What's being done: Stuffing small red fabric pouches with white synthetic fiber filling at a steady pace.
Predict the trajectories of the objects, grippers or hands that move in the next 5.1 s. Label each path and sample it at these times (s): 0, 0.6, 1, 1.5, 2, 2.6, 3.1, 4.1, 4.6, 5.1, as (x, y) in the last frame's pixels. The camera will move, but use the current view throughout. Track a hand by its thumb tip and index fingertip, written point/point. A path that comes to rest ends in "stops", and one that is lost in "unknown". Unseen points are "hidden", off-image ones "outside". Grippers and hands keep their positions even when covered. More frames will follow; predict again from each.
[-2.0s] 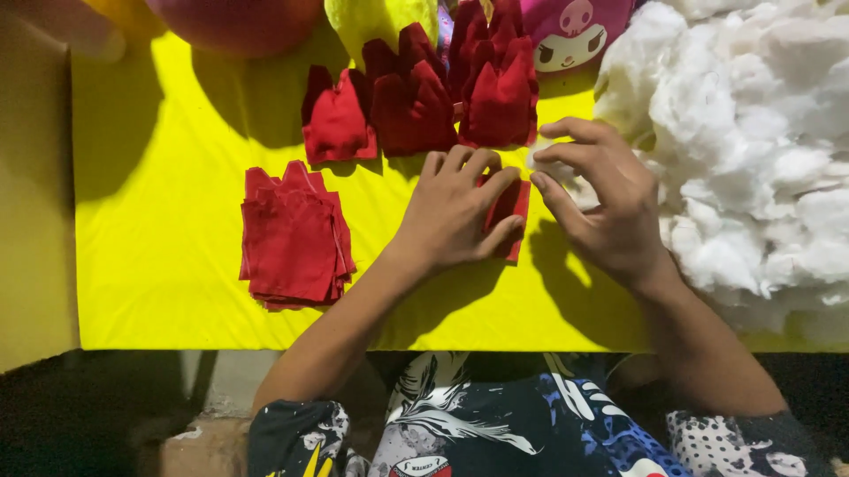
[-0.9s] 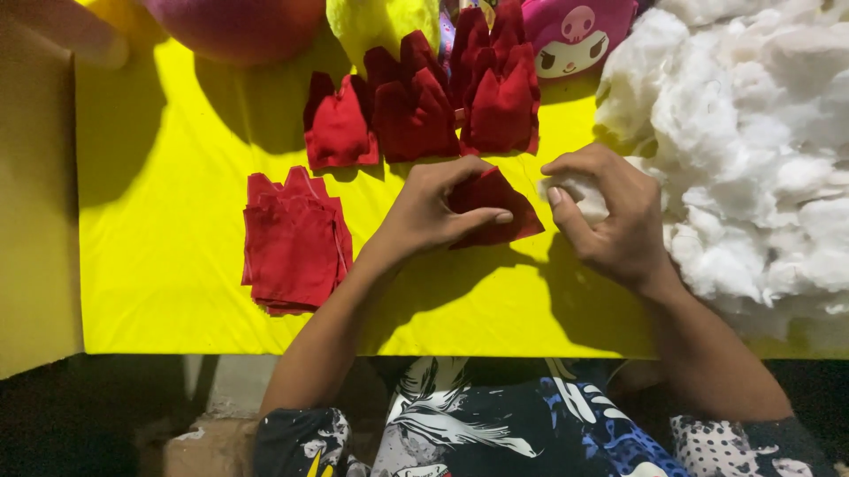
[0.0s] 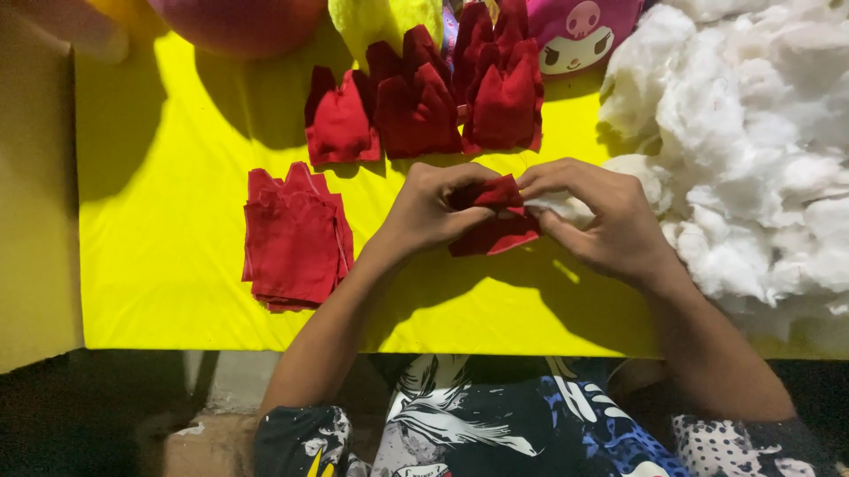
red fabric pouch: (494, 219) (494, 226) (482, 215) (495, 215) (505, 200) (499, 214) (499, 184) (504, 190) (527, 160) (529, 177)
small white fiber tuft: (560, 207) (550, 203) (531, 204) (527, 211) (542, 175) hidden hidden hidden hidden hidden
left hand: (501, 210)/(509, 184) (513, 218)/(511, 196) (509, 207)/(506, 185) (519, 220)/(522, 193) (508, 188)/(513, 179) (514, 199)/(516, 193) (512, 205)/(514, 170) (512, 205)/(516, 170) (508, 194)/(506, 161) (510, 200)/(516, 171)
right hand: (538, 206)/(525, 197) (526, 212)/(526, 206) (525, 218)/(505, 192) (526, 234)/(515, 232) (525, 196)/(529, 178) (503, 235)/(496, 234) (519, 201)/(517, 186) (515, 219)/(505, 207) (540, 189)/(536, 177) (516, 216)/(513, 215)

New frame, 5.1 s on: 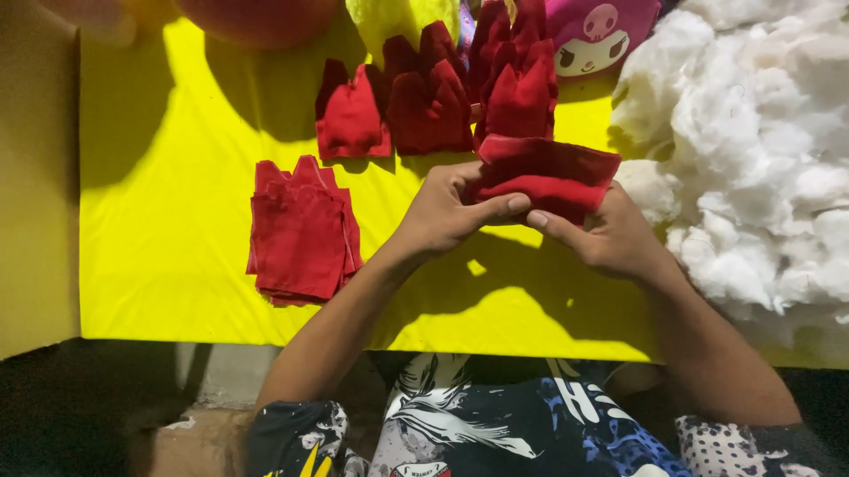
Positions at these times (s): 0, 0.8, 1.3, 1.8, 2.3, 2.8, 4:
red fabric pouch: (544, 178) (542, 186) (539, 172) (538, 182) (547, 173) (541, 179) (536, 197)
left hand: (524, 200)/(530, 172) (523, 207)/(527, 181) (522, 197)/(528, 174) (521, 205)/(528, 177) (520, 205)/(525, 159) (516, 201)/(526, 174) (507, 199)/(512, 212)
right hand: (530, 216)/(527, 215) (527, 227)/(522, 222) (530, 220)/(539, 230) (520, 233)/(518, 226) (532, 215)/(536, 234) (531, 229)/(534, 246) (521, 250)/(532, 251)

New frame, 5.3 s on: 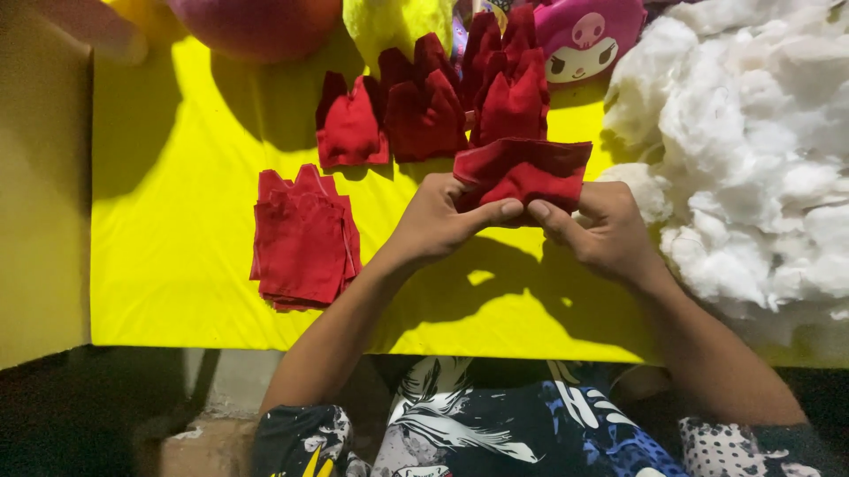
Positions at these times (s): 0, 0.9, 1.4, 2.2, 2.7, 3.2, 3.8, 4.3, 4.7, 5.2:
red fabric pouch: (524, 178) (529, 181) (539, 183) (530, 192) (517, 230) (507, 246) stops
white fiber clump: (634, 192) (634, 192) (634, 192) (634, 192) (576, 224) (551, 198) (545, 213) (545, 216) (582, 185) (586, 177)
left hand: (518, 203)/(518, 201) (519, 208)/(520, 203) (498, 172)/(505, 166) (518, 205)/(510, 161) (510, 215)/(481, 213) (537, 220)/(524, 185) (504, 205)/(503, 206) (501, 210)/(490, 224) (466, 223)/(454, 235) (468, 220)/(464, 221)
right hand: (528, 202)/(540, 228) (533, 200)/(533, 202) (568, 180)/(569, 198) (620, 175)/(607, 147) (569, 206)/(582, 183) (567, 183)/(568, 161) (566, 192)/(560, 170) (602, 170)/(588, 168) (607, 165)/(599, 155) (590, 183)/(564, 164)

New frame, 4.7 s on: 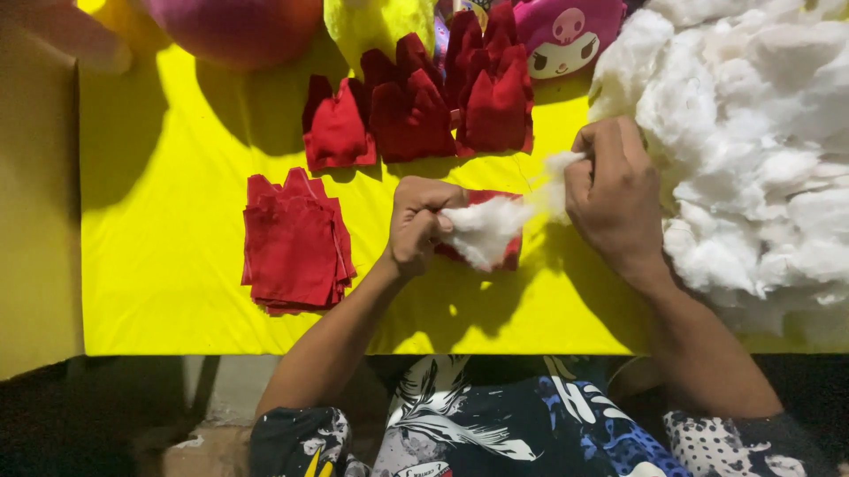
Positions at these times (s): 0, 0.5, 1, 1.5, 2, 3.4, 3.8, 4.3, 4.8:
white fiber clump: (562, 179) (564, 170) (592, 147) stops
elongated white fiber piece: (483, 228) (482, 232) (489, 205) (471, 185) (480, 170) (478, 156) (567, 140) (552, 99) (552, 99)
small white fiber tuft: hidden hidden hidden hidden hidden (544, 164) (598, 164) (567, 161) (547, 181)
left hand: (453, 220)/(442, 233) (453, 217)/(450, 219) (497, 210)/(502, 184) (482, 174)/(478, 170) (503, 202)/(477, 127) (490, 181)/(496, 169) (512, 204)/(517, 157) (497, 231)/(492, 197) (495, 205)/(503, 195)
right hand: (591, 160)/(582, 150) (574, 178)/(548, 160) (514, 212)/(511, 206) (489, 249)/(495, 246) (513, 213)/(507, 193) (540, 179)/(531, 151) (578, 139)/(600, 141) (554, 161)/(553, 146) (557, 178)/(536, 170)

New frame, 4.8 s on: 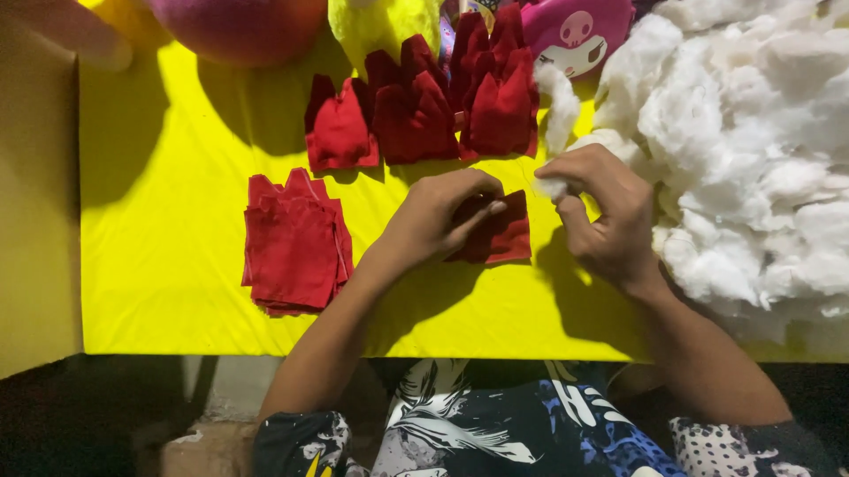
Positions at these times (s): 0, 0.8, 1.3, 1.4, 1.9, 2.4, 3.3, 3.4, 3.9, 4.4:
red fabric pouch: (495, 229) (488, 217) (484, 216) (485, 212) (494, 214) (489, 206) (495, 210) (496, 210) (492, 201) (484, 201)
small white fiber tuft: (552, 186) (557, 207) (557, 211) (556, 211) (554, 210) (556, 208) (544, 210) (544, 210) (543, 196) (511, 187)
left hand: (498, 208)/(506, 199) (487, 192)/(488, 186) (499, 196)/(499, 160) (490, 197)/(480, 167) (515, 214)/(518, 203) (501, 205)/(506, 201) (500, 214)/(509, 206) (502, 213)/(510, 210) (497, 200)/(502, 195) (492, 192)/(505, 188)
right hand: (562, 182)/(540, 174) (532, 206)/(518, 204) (516, 215)/(522, 216) (517, 213)/(528, 214) (517, 212)/(525, 218) (518, 208)/(529, 208) (511, 217)/(520, 203) (512, 216)/(519, 202) (545, 196)/(557, 177) (516, 197)/(513, 184)

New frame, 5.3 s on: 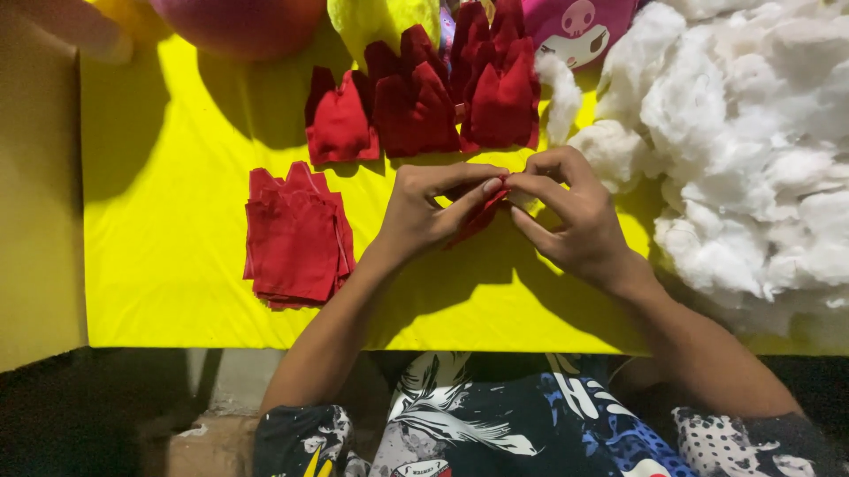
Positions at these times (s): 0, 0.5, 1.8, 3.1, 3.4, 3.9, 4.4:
red fabric pouch: (479, 212) (477, 214) (490, 205) (497, 210) (506, 191) (509, 203) (514, 183)
small white fiber tuft: (519, 196) (517, 201) (534, 213) hidden hidden hidden hidden
left hand: (497, 181)/(509, 173) (499, 187)/(510, 180) (502, 214)/(515, 188) (513, 226)/(520, 205) (505, 213)/(507, 188) (509, 216)/(514, 193) (503, 203)/(504, 176)
right hand: (516, 198)/(506, 181) (508, 194)/(506, 191) (540, 211)/(512, 208) (505, 228)/(504, 228) (514, 201)/(518, 190) (506, 221)/(503, 216) (510, 211)/(510, 189)

